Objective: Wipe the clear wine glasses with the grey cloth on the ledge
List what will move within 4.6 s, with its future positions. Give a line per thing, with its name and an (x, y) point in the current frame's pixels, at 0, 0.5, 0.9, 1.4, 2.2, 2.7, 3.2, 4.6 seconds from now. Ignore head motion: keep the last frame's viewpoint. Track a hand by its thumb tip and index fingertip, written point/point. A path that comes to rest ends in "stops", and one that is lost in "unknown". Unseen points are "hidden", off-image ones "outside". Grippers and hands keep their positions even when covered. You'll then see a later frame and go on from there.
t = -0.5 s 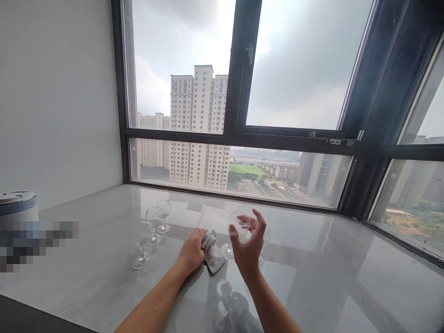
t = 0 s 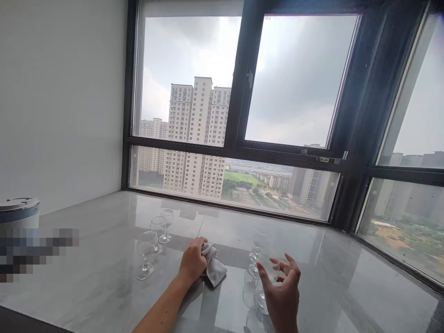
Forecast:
grey cloth: (213, 265) (212, 268) (204, 254) (201, 257) (206, 249) (210, 243) (219, 241) (219, 238)
small clear wine glass: (146, 255) (146, 255) (146, 255) (146, 252) (189, 230) (200, 234) (204, 237) (205, 239)
left hand: (197, 258)/(208, 245) (199, 251)/(207, 244) (196, 241)/(202, 241) (162, 236)/(136, 234) (198, 226)/(188, 218) (202, 234)/(198, 224) (206, 242)/(203, 229) (194, 253)/(202, 235)
right hand: (260, 263)/(286, 253) (237, 271)/(250, 256) (207, 254)/(210, 235) (212, 257)/(212, 237) (211, 247)/(216, 230) (209, 245)/(213, 229) (221, 241)/(230, 226) (219, 236)/(229, 224)

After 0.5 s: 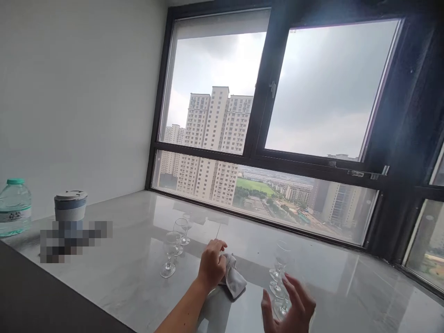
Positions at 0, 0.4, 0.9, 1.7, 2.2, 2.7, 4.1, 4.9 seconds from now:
grey cloth: (232, 276) (224, 260) (220, 263) (227, 256) (231, 250) (241, 249) (240, 246) (227, 250)
small clear wine glass: (171, 254) (171, 254) (170, 249) (207, 233) (217, 239) (222, 243) (221, 245) (219, 249)
left hand: (218, 257)/(227, 250) (216, 246)/(222, 247) (187, 236)/(166, 231) (218, 231)/(209, 222) (222, 240)/(217, 229) (225, 248)/(222, 235) (212, 257)/(221, 240) (211, 256)/(220, 243)
right hand: (261, 283)/(276, 270) (225, 261)/(228, 242) (230, 265)/(230, 244) (229, 254)/(235, 238) (228, 252)/(233, 236) (241, 249)/(251, 235) (239, 244)/(249, 233) (231, 247)/(233, 235)

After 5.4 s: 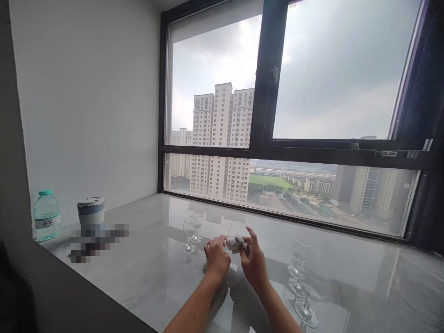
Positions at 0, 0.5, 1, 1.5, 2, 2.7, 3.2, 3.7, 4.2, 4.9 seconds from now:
grey cloth: (237, 245) (236, 249) (246, 241) (237, 277) (237, 277) (237, 277) (237, 277) (227, 277) (246, 241) (242, 245)
small clear wine glass: (231, 244) (233, 248) (222, 239) (229, 236) (253, 239) (258, 241) (261, 240) (259, 236) stops
small clear wine glass: (189, 235) (189, 235) (189, 235) (189, 235) (189, 235) (190, 231) (196, 230) (215, 233) (231, 241) (231, 244)
left hand: (222, 255)/(229, 241) (223, 258)/(229, 242) (213, 247)/(218, 236) (233, 242)/(232, 233) (226, 244)/(230, 235) (194, 234)/(180, 228) (199, 237)/(192, 231) (211, 241)/(211, 230) (223, 255)/(231, 242) (221, 253)/(227, 240)
right hand: (242, 247)/(245, 228) (241, 258)/(238, 231) (248, 249)/(250, 231) (234, 245)/(247, 227) (249, 238)/(266, 228) (255, 237)/(272, 232) (253, 240)/(270, 232) (232, 270)/(232, 256) (248, 244)/(255, 229) (246, 251)/(246, 237)

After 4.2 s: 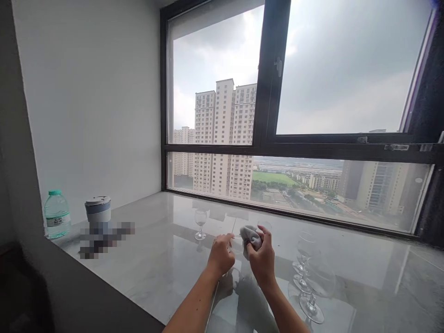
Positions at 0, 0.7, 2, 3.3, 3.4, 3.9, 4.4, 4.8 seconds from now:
grey cloth: (250, 239) (246, 243) (241, 239) (242, 237) (240, 239) (239, 277) stops
small clear wine glass: (235, 239) (235, 241) (233, 239) (229, 235) (216, 227) (211, 225) (242, 235) (263, 239)
left hand: (227, 252)/(235, 239) (225, 251)/(231, 238) (222, 248)/(229, 231) (222, 242)/(226, 233) (220, 236)/(219, 226) (222, 225)/(218, 222) (241, 253)/(244, 238) (207, 231)/(205, 226)
right hand: (252, 241)/(259, 226) (250, 248)/(250, 234) (246, 244)/(247, 229) (246, 240)/(251, 224) (246, 243)/(250, 226) (231, 248)/(243, 229) (243, 239)/(259, 224) (259, 238)/(282, 231)

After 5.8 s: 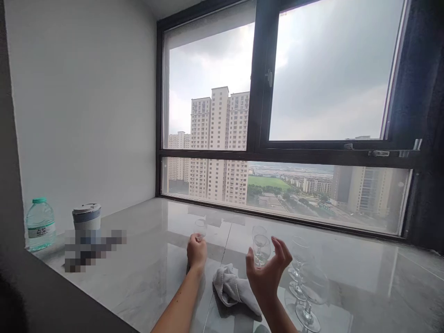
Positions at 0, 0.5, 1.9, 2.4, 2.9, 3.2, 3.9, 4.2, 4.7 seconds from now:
grey cloth: (233, 288) (227, 283) (231, 266) (232, 265) (238, 252) (237, 250) (226, 262) (224, 264) (227, 259)
small clear wine glass: (200, 231) (207, 232) (218, 239) (217, 240) (218, 244) (218, 243) (214, 252) stops
left hand: (200, 240)/(201, 236) (208, 241)/(210, 237) (211, 245)/(216, 240) (208, 246)/(215, 240) (209, 245)/(216, 238) (209, 244)/(217, 235) (203, 254)/(212, 246) stops
right hand: (251, 249)/(267, 237) (234, 281)/(229, 263) (236, 267)/(233, 249) (236, 263)/(234, 247) (239, 249)/(242, 236) (238, 251)/(242, 236) (228, 262)/(225, 252) (223, 270)/(219, 256) (233, 264)/(232, 250)

